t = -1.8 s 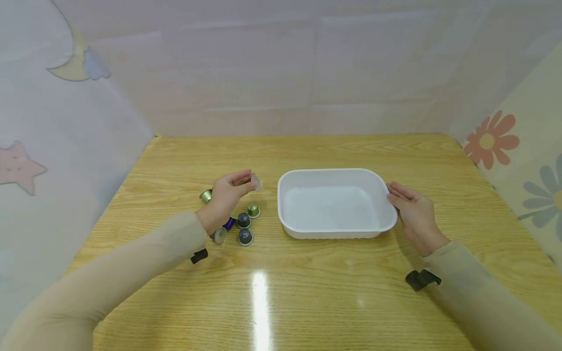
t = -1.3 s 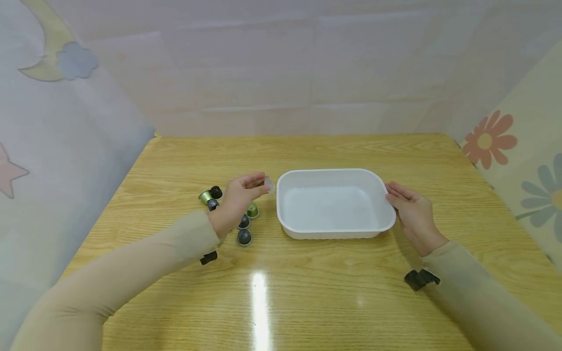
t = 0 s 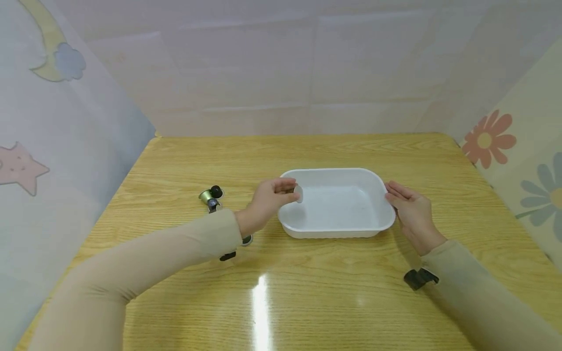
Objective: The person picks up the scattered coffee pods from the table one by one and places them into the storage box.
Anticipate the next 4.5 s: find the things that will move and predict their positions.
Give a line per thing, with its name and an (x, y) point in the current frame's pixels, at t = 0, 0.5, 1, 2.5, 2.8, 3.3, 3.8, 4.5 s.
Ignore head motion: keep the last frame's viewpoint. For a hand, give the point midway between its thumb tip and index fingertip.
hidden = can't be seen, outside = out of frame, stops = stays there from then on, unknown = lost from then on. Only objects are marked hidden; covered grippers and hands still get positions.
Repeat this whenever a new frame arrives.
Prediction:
green coffee pod: (297, 193) (301, 196) (302, 206) stops
green coffee pod: (252, 209) (252, 209) (252, 209) (252, 209) (252, 208) (253, 206) (255, 198) (270, 190)
left hand: (304, 189) (310, 192) (291, 186) (260, 202) (260, 203) (260, 200) (262, 191) (276, 183)

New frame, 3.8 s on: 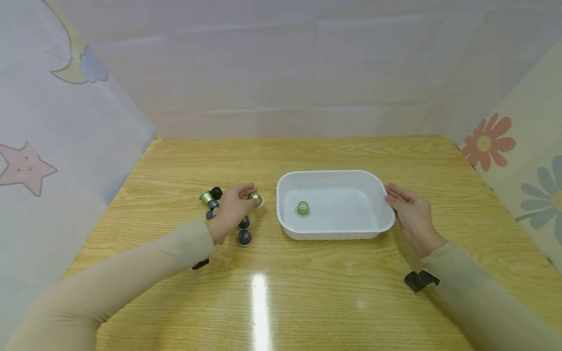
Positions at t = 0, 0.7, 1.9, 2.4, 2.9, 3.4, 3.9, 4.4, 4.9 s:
green coffee pod: (256, 200) (270, 192) (304, 203) (315, 207) (316, 215) stops
left hand: (262, 193) (276, 184) (312, 196) (324, 202) (322, 200) (288, 189) (261, 192) (251, 201) (250, 209)

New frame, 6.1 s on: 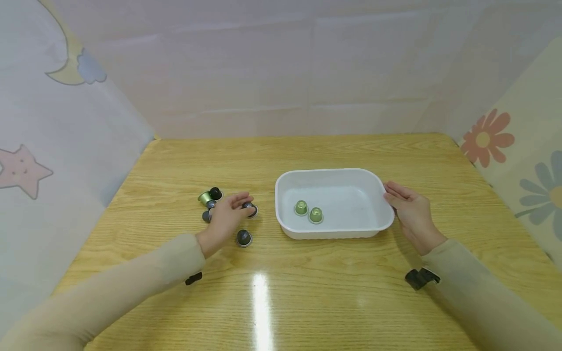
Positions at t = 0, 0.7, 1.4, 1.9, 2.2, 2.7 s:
dark gray coffee pod: (250, 209) (276, 197) (295, 193) (305, 190) (308, 187) (318, 191)
left hand: (256, 201) (284, 190) (304, 186) (315, 184) (318, 182) (312, 179)

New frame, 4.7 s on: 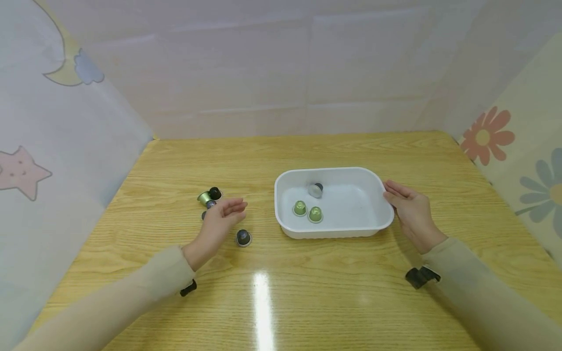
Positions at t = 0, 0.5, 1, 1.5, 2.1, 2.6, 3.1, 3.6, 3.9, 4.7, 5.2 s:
dark gray coffee pod: (243, 238) (243, 238) (243, 238) (244, 237) (249, 225) (258, 212) (276, 207) (290, 204) (299, 204) (318, 206) (324, 202)
left hand: (248, 207) (247, 214) (251, 223) (255, 229) (258, 216) (267, 203) (286, 198) (300, 197) (309, 195) (329, 197) (337, 194)

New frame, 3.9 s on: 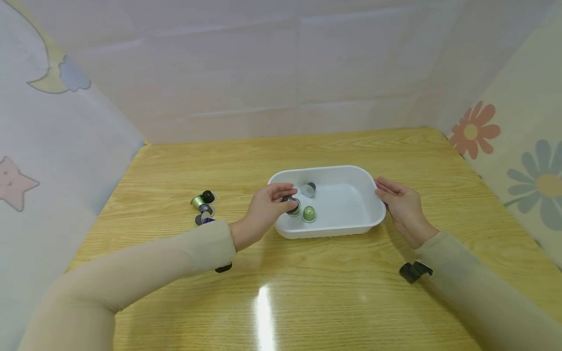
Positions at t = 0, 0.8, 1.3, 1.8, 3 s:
dark gray coffee pod: (292, 205) (311, 206) (317, 201) (326, 199) (342, 194)
left hand: (302, 195) (322, 197) (329, 193) (338, 191) (356, 185)

